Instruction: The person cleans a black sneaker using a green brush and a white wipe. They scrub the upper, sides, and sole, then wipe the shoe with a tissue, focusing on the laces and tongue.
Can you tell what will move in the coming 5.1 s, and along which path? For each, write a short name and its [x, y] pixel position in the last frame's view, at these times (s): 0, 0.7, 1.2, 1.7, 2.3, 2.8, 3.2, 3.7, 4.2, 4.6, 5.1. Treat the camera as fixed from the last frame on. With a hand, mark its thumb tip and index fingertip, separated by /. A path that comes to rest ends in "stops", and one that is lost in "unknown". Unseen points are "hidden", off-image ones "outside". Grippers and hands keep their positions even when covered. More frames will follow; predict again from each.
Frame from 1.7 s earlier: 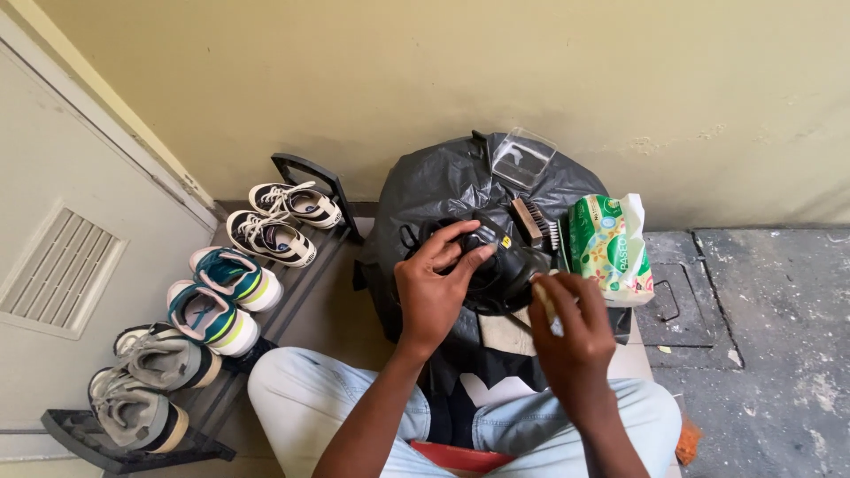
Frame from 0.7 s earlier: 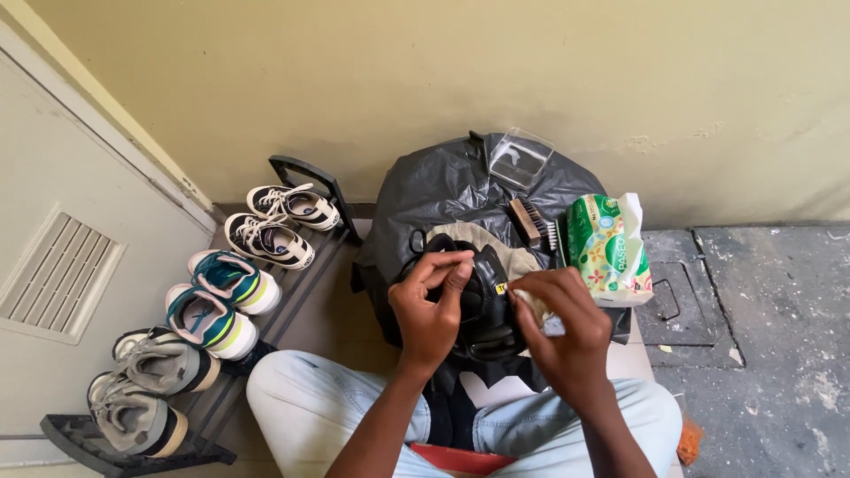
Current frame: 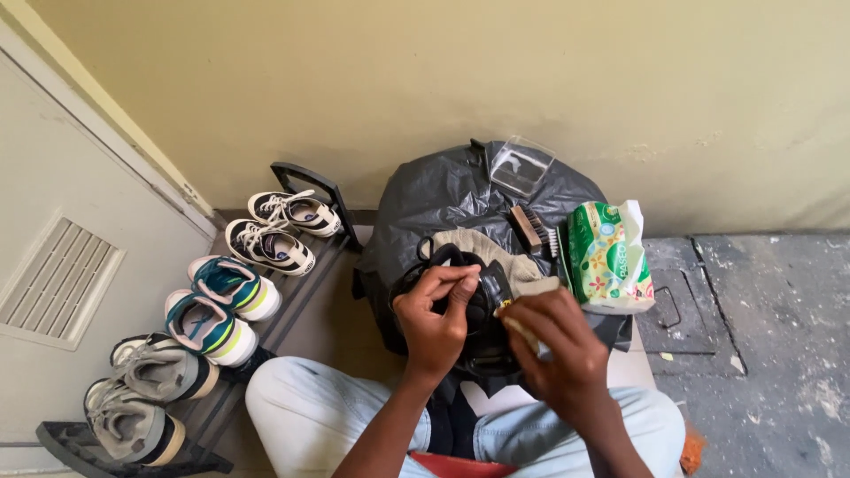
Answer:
black sneaker: [474, 312] [459, 290] [445, 260] [456, 274] [485, 283] [506, 297] [502, 300] [503, 303] [501, 302] stops
crumpled white tissue: [522, 328] [524, 153] [519, 155] [534, 157] [573, 209] [559, 320] [557, 327] hidden hidden hidden [570, 303]
left hand: [472, 277]/[477, 272] [441, 253]/[453, 258] [430, 244]/[445, 255] [440, 244]/[454, 248] [463, 251]/[471, 248] [504, 267]/[515, 265] [508, 264]/[521, 267] [512, 264]/[527, 271] [510, 266]/[525, 271] [505, 267]/[518, 273] [506, 276]/[517, 281]
right hand: [505, 322]/[502, 313] [522, 162]/[517, 157] [521, 166]/[516, 161] [531, 164]/[530, 160] [561, 202]/[557, 198] [537, 318]/[543, 305] [544, 342]/[530, 316] [551, 352]/[531, 315] [540, 361]/[524, 329] [538, 362]/[516, 326] [537, 307]/[525, 289]

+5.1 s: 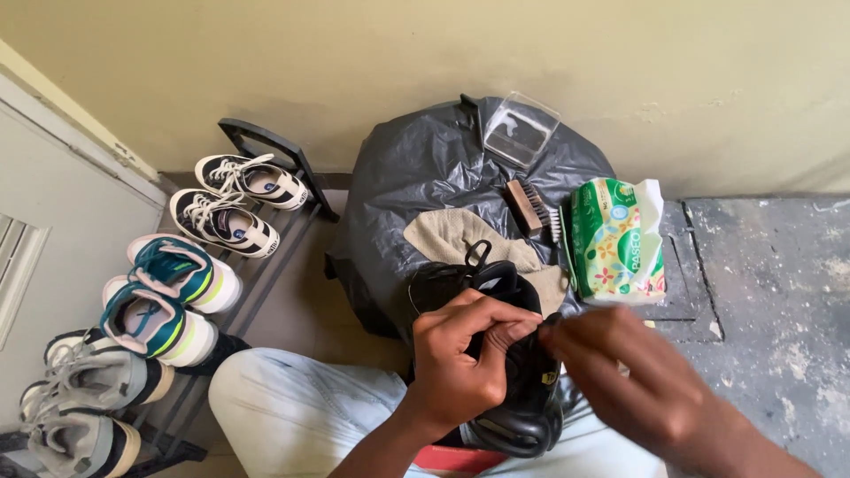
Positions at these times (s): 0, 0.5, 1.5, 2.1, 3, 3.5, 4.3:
black sneaker: [510, 358] [497, 364] [459, 359] [455, 359] [446, 348] [443, 346] [445, 338]
crumpled white tissue: [614, 365] [595, 366] [517, 399] [526, 361] [525, 406] [520, 375] [556, 376]
left hand: [522, 316]/[536, 323] [502, 325]/[512, 329] [451, 318]/[463, 324] [457, 316]/[467, 324] [431, 300]/[444, 309] [426, 295]/[439, 305] [418, 291]/[434, 298]
right hand: [565, 365]/[549, 338] [563, 362]/[552, 347] [495, 391]/[494, 379] [501, 348]/[495, 333] [491, 386]/[490, 375] [483, 372]/[477, 358] [524, 381]/[527, 351]

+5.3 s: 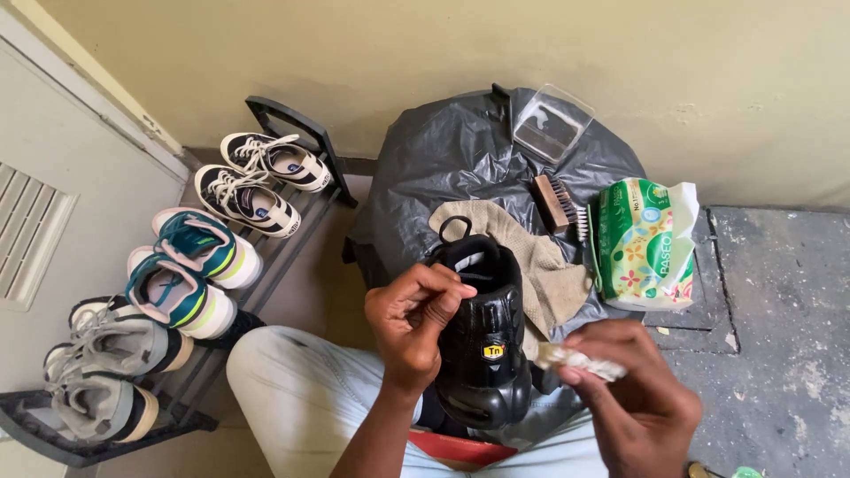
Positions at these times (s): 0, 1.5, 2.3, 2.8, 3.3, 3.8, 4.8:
black sneaker: [481, 332] [487, 334] [488, 339] [490, 346] [489, 346] [487, 343] [473, 372]
crumpled white tissue: [580, 361] [537, 375] [539, 360] [524, 372] [529, 346] [530, 332] [542, 227]
left hand: [453, 288]/[468, 297] [467, 295]/[477, 303] [471, 297]/[479, 307] [486, 312]/[493, 323] [483, 310]/[493, 318] [487, 313]/[494, 321] [445, 324]/[454, 336]
right hand: [561, 370]/[566, 346] [555, 391]/[519, 378] [565, 374]/[541, 362] [556, 380]/[532, 368] [557, 362]/[528, 347] [574, 343]/[526, 329] [557, 292]/[559, 259]

